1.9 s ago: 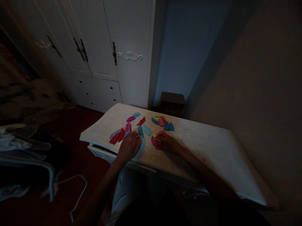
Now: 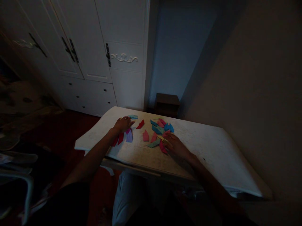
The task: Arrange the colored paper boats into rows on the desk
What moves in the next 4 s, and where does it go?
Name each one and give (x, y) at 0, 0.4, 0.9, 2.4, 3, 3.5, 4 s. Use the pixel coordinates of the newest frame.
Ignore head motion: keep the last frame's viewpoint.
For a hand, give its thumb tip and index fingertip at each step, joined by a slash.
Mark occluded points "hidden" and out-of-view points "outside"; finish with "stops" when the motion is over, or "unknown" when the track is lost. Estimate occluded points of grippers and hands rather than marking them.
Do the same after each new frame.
narrow blue paper boat: (156, 131) (154, 130) (148, 128) hidden hidden (146, 126) (146, 126)
left hand: (134, 122)/(131, 121) (150, 131)/(151, 126) (150, 135)/(149, 127) (151, 123)/(154, 120) (150, 126)/(152, 120) (154, 120)/(156, 118) unknown
right hand: (163, 144)/(161, 139) (157, 149)/(156, 141) (157, 147)/(157, 137) (159, 148)/(158, 139) (159, 148)/(157, 141) (162, 146)/(159, 144) (162, 147)/(159, 145)

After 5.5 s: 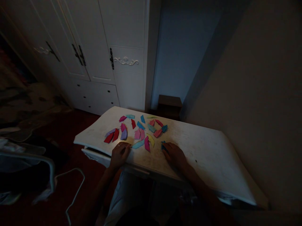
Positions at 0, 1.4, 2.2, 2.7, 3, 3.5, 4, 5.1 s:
blue paper boat: (163, 146) (155, 142) stops
left hand: (129, 146)/(132, 147) (138, 147)/(136, 151) (170, 157)/(164, 161) (169, 151)/(159, 159) (169, 150)/(160, 159) (169, 152)/(163, 161) stops
right hand: (164, 150)/(161, 145) (185, 152)/(185, 160) (190, 153)/(190, 167) (190, 153)/(188, 164) (190, 154)/(188, 164) (190, 154)/(187, 164) (195, 153)/(194, 165) (220, 156)/(217, 165)

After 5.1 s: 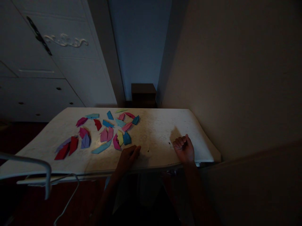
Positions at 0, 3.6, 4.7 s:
left hand: (140, 147)/(137, 157) (129, 159)/(132, 161) (130, 155)/(133, 161)
right hand: (186, 134)/(185, 143) (150, 159)/(143, 154) (138, 123)/(139, 119)

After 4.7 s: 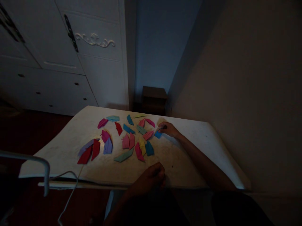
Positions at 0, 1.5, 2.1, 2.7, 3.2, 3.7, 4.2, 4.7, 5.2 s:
bright blue paper boat: (158, 134) (176, 144) (177, 148) (179, 150) (173, 147) (186, 136) (208, 127) (207, 125) (210, 125)
left hand: (165, 173)/(163, 178) (170, 181)/(159, 193) (174, 198)/(166, 193) (176, 157)/(171, 151) (173, 150)/(171, 151) (173, 155)/(171, 152) (175, 160)/(176, 161) (175, 162)/(174, 161) (175, 162)/(173, 161)
right hand: (158, 132)/(159, 127) (177, 139)/(177, 133) (177, 144)/(178, 135) (181, 150)/(181, 138) (177, 150)/(173, 150) (189, 138)/(186, 140) (212, 127)/(208, 129) (208, 131)/(205, 127) (208, 128)/(208, 126)

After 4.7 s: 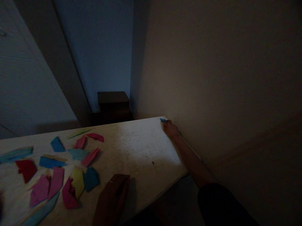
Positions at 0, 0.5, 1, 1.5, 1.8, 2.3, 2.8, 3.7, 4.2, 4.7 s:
blue paper boat: (91, 178) (91, 178) (91, 178) (91, 178) (91, 179) (92, 177) (101, 160) (159, 122) stops
left hand: (128, 182)/(130, 180) (128, 183)/(129, 180) (127, 183)/(129, 179) (109, 186)/(114, 178) (95, 185)/(92, 168) (96, 184)/(91, 168) (109, 165)/(99, 155) (162, 125)/(159, 121) (163, 126)/(158, 121) (160, 126)/(160, 125)
right hand: (165, 126)/(163, 122) (164, 123)/(165, 121) (164, 125)/(164, 121) (149, 133)/(147, 134) (138, 149)/(135, 151) (136, 151)/(133, 153) (135, 151)/(133, 154) (133, 150)/(132, 151) stops

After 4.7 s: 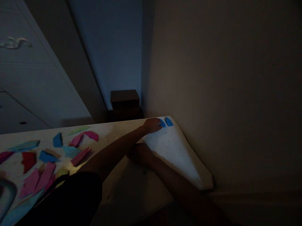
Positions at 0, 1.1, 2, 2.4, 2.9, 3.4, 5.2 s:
small light blue paper boat: (71, 152) (71, 152) (71, 152) (71, 154) (60, 148) (104, 135) (153, 123)
left hand: (162, 127)/(163, 126) (127, 153)/(131, 153) (53, 220)/(69, 211) (47, 220)/(63, 212) (48, 220)/(65, 212) (54, 216)/(68, 207) (67, 208)/(75, 198)
right hand: (126, 154)/(126, 153) (128, 154)/(127, 157) (79, 161)/(83, 158) (70, 161)/(77, 152) (61, 156)/(64, 144) (103, 141)/(107, 132) (153, 130)/(156, 125)

